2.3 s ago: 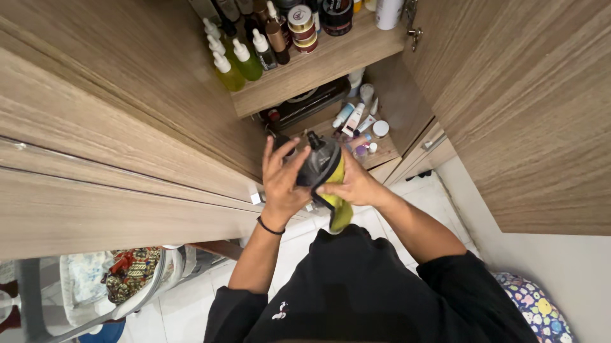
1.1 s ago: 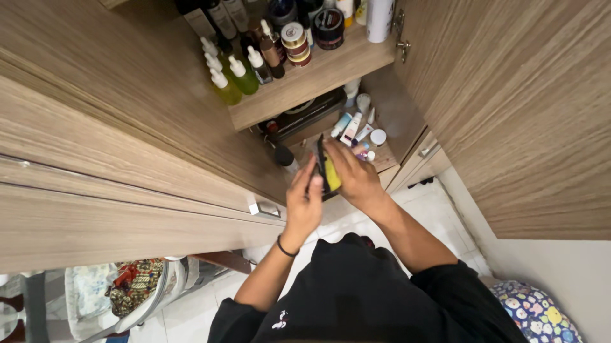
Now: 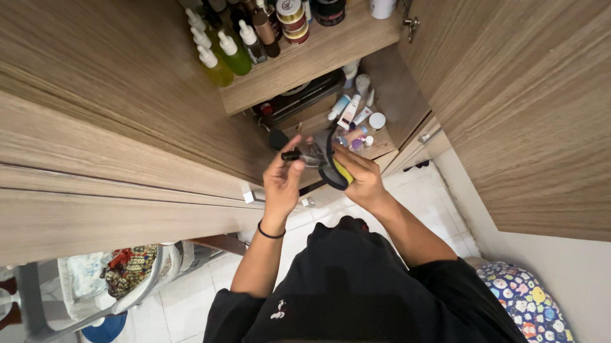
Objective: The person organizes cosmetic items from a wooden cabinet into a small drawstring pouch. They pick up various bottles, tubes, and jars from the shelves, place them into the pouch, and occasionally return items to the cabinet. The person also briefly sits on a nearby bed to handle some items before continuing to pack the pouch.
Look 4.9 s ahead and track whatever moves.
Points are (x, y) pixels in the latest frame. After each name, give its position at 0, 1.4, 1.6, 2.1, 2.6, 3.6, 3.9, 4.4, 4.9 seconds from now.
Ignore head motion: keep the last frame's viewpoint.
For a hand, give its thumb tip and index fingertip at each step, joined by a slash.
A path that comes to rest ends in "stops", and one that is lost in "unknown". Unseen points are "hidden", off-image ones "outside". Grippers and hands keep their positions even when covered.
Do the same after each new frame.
yellow and grey cloth: (337, 170) (334, 188) (328, 187) (327, 185) (325, 171) (353, 168) (340, 177) (360, 139) (384, 181)
clear glass perfume bottle with black sprayer: (311, 155) (321, 169) (311, 159) (310, 155) (311, 157) (321, 160) (318, 156) (341, 89) (370, 16)
left hand: (304, 161)/(300, 136) (316, 170)/(318, 157) (296, 158)/(299, 145) (299, 157)/(299, 146) (303, 159)/(304, 145) (316, 162)/(313, 145) (313, 160)/(308, 144) (349, 102)/(322, 71) (380, 32)/outside
right hand: (328, 171)/(331, 150) (330, 160)/(331, 155) (316, 178)/(315, 163) (317, 168)/(311, 154) (317, 160)/(313, 151) (351, 143)/(353, 124) (325, 163)/(329, 145) (351, 126)/(369, 100) (383, 155)/(386, 151)

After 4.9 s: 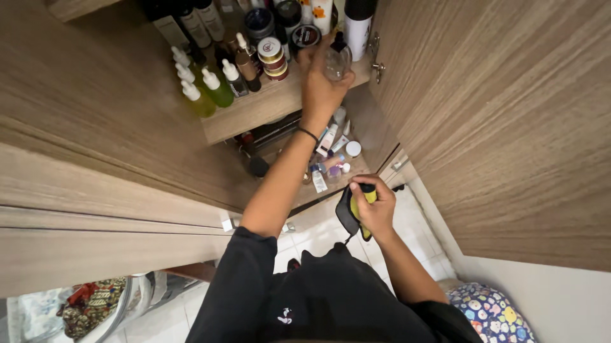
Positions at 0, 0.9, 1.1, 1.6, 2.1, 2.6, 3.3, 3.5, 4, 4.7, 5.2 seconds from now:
yellow and grey cloth: (355, 208) (362, 206) (362, 206) (357, 212) (292, 214) (265, 226) (267, 215) (263, 202) (290, 222) (291, 224) (279, 211)
clear glass perfume bottle with black sprayer: (336, 59) (337, 42) (338, 40) (330, 48) stops
clear bottle with purple cap: (333, 172) (333, 172) (333, 172) (333, 172) (333, 172) (329, 173) (314, 188) (311, 196) (284, 222) (250, 203) (258, 192)
left hand: (346, 72)/(330, 36) (349, 54)/(334, 50) (350, 52)/(335, 51) (343, 89)/(337, 87) (290, 220)/(289, 208) (255, 230)/(258, 223) (263, 220)/(263, 215) (264, 213)/(261, 208) (285, 233)/(288, 217) (248, 201)/(253, 187) (261, 203)/(256, 181)
right hand: (353, 183)/(356, 180) (366, 184)/(369, 181) (365, 186)/(367, 183) (362, 192)/(363, 189) (318, 204)/(314, 192) (329, 181)/(334, 166) (329, 177)/(326, 168) (325, 183)/(324, 173) (290, 219)/(293, 201) (301, 213)/(294, 216) (297, 225)/(282, 218)

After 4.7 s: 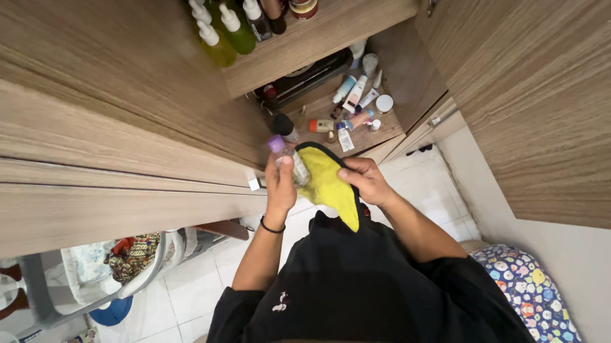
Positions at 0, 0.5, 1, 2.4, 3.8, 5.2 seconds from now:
yellow and grey cloth: (330, 183) (323, 167) (330, 183) (320, 196) (333, 172) (345, 150)
clear bottle with purple cap: (289, 160) (299, 148) (311, 177) (303, 183) (308, 166) (309, 163)
left hand: (286, 158)/(290, 144) (301, 160)/(295, 137) (299, 183)/(300, 171) (305, 184)/(305, 172) (327, 184)/(303, 154) (311, 176)/(300, 154)
right hand: (340, 172)/(333, 175) (339, 184)/(324, 176) (324, 189)/(317, 185) (334, 207)/(301, 195) (339, 154)/(334, 141) (357, 122)/(344, 125)

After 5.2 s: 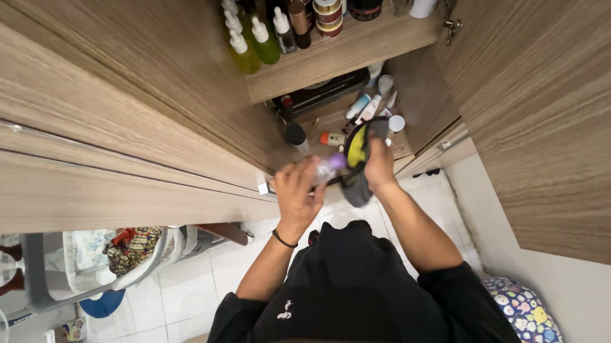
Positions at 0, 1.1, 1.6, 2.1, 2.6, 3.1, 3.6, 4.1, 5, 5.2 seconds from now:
yellow and grey cloth: (361, 159) (306, 151) stops
clear bottle with purple cap: (326, 169) (325, 176) (330, 171) outside hidden hidden hidden hidden hidden hidden
left hand: (324, 182)/(316, 160) (324, 182)/(328, 161) (343, 183)/(324, 153) (291, 145)/(284, 135) (274, 129)/(274, 118) (312, 102)/(287, 74) (312, 101)/(289, 72) (323, 156)/(309, 130) (324, 177)/(327, 166) (317, 177)/(322, 165)
right hand: (373, 132)/(359, 134) (321, 197)/(326, 144) (340, 166)/(334, 145) outside outside outside outside (380, 95)/(380, 94) (315, 141)/(309, 125) (341, 141)/(337, 131)

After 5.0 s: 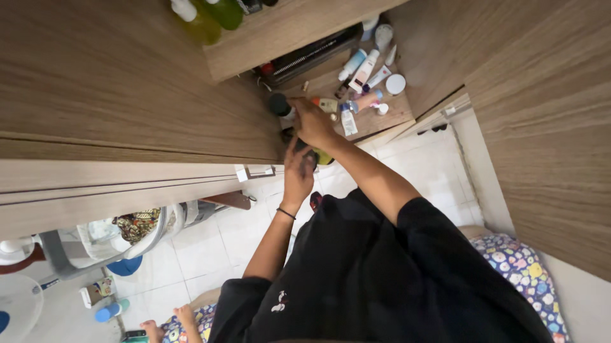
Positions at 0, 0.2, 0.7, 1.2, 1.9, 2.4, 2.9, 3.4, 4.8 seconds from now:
yellow and grey cloth: (313, 151) (313, 151) (313, 151) (313, 151) (313, 151) (307, 186) (333, 225) (323, 331) (336, 271)
amber dropper bottle with white top: (333, 118) (333, 118) (333, 118) (331, 122) (314, 149) (296, 154) (319, 157) (322, 155) (328, 173)
left hand: (309, 158)/(311, 146) (301, 159)/(306, 146) (318, 159)/(317, 139) (310, 161)/(318, 150) (317, 163)/(309, 144) (298, 166)/(296, 152) (327, 178)/(323, 145) (322, 168)/(318, 150) (332, 195)/(330, 182)
right hand: (298, 118)/(290, 102) (326, 118)/(319, 108) (348, 126)/(349, 120) (332, 124)/(329, 113) (327, 155)/(331, 137) (328, 160)/(326, 159) (337, 181)/(336, 166) (331, 173)/(335, 153) (343, 154)/(340, 150)

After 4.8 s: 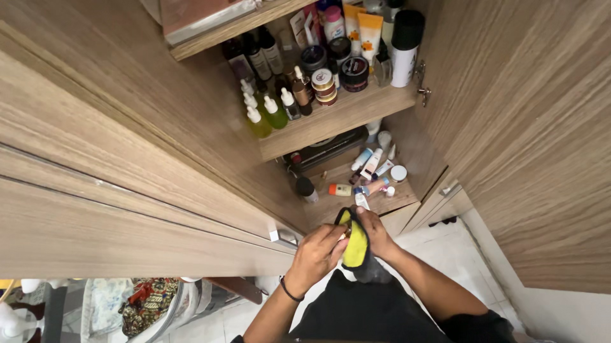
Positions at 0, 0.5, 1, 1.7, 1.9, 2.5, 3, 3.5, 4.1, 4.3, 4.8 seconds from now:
yellow and grey cloth: (356, 245) (354, 253) (375, 232) (352, 229) (352, 227) (342, 232) (333, 221) (341, 230) (344, 220) stops
amber dropper bottle with white top: (344, 234) (345, 239) (345, 214) (338, 233) (344, 222) (330, 212) (325, 200) (336, 212) (336, 211) (341, 213) (342, 211)
left hand: (348, 241)/(346, 229) (348, 237)/(350, 230) (337, 220)/(335, 208) (343, 234)/(342, 217) (346, 228)/(341, 214) (333, 220)/(302, 195) (332, 214)/(326, 199) (335, 225)/(321, 209) (334, 228)/(322, 213) (335, 227)/(335, 216) (336, 223)/(336, 212)
right hand: (356, 217)/(352, 215) (358, 242)/(356, 224) (367, 207)/(361, 203) (356, 211)/(354, 210) (355, 200)/(350, 203) (343, 223)/(342, 205) (335, 222)/(334, 199) (343, 214)/(338, 201) (345, 211)/(336, 203) (352, 208)/(344, 198) (352, 206)/(347, 196)

